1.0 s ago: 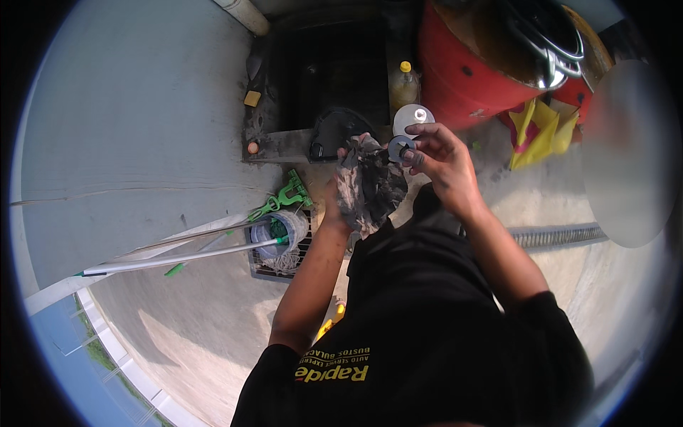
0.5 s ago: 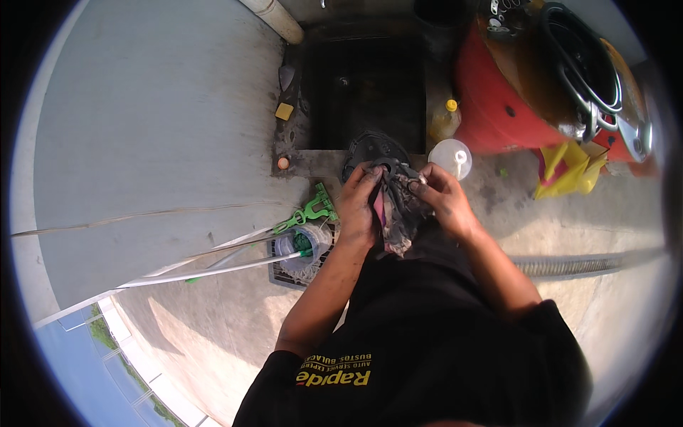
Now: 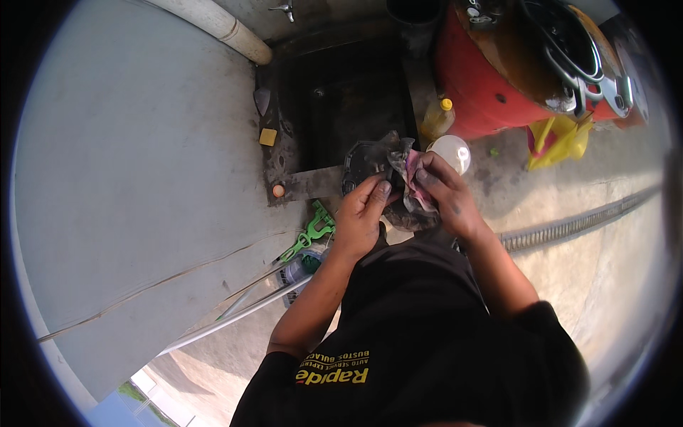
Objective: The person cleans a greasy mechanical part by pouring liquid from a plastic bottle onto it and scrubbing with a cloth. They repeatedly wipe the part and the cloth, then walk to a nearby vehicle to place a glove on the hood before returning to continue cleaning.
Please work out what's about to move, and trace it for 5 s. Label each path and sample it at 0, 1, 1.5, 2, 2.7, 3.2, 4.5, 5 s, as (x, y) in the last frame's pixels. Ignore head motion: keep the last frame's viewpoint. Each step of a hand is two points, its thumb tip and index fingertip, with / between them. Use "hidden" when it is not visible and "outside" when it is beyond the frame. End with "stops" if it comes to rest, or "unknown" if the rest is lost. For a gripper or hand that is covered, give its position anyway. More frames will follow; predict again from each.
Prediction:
dirty gray and pink rag: (408, 185) (437, 194) (478, 183) (521, 166) (500, 173) (478, 191) (420, 162) (370, 95)
small dark metal ring: (409, 182) (424, 169) (471, 163) (501, 135) (484, 94) hidden hidden hidden
black metal transmission oil pan: (368, 168) (368, 168) (368, 168) (368, 168) (368, 168) (368, 168) (371, 156) (310, 107)
left hand: (389, 185)/(395, 178) (429, 184)/(419, 166) (470, 174)/(468, 155) (498, 136)/(498, 129) (482, 95)/(479, 91) (376, 183)/(375, 179) (344, 197)/(345, 191) (278, 151)/(282, 149)
right hand: (422, 172)/(412, 156) (442, 165)/(432, 151) (481, 167)/(476, 160) (532, 156)/(529, 160) (508, 163)/(506, 165) (484, 177)/(473, 182) (424, 162)/(425, 160) (364, 83)/(364, 76)

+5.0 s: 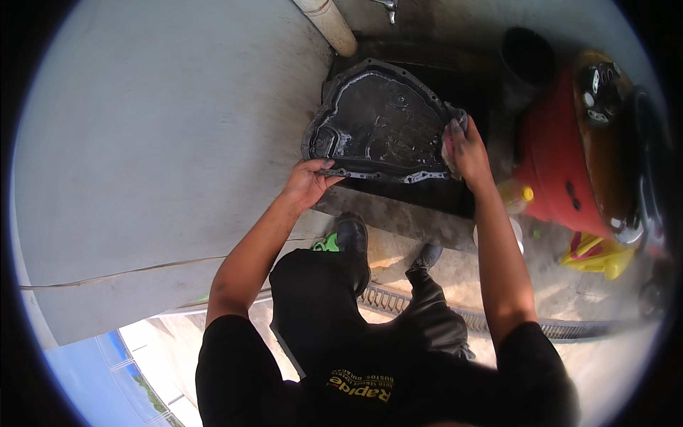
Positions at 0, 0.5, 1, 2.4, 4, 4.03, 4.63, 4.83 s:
dirty gray and pink rag: (452, 142) (462, 107) (391, 118) (387, 120) (400, 112) (407, 111) (401, 132) (424, 121)
black metal transmission oil pan: (379, 125) (404, 128) (420, 117) (396, 116) (390, 129) (388, 129) (391, 125) (388, 120)
left hand: (324, 162)/(328, 161) (353, 116)/(372, 127) (382, 109)/(400, 122) (371, 111)/(381, 116) (372, 138)/(376, 124) (371, 138)/(376, 124) (367, 138)/(373, 123) (368, 131)/(374, 117)
right hand: (452, 125)/(454, 116) (459, 111)/(456, 97) (396, 134)/(393, 117) (388, 135)/(381, 122) (404, 121)/(405, 112) (411, 120)/(412, 112) (400, 141)/(397, 136) (415, 130)/(413, 124)

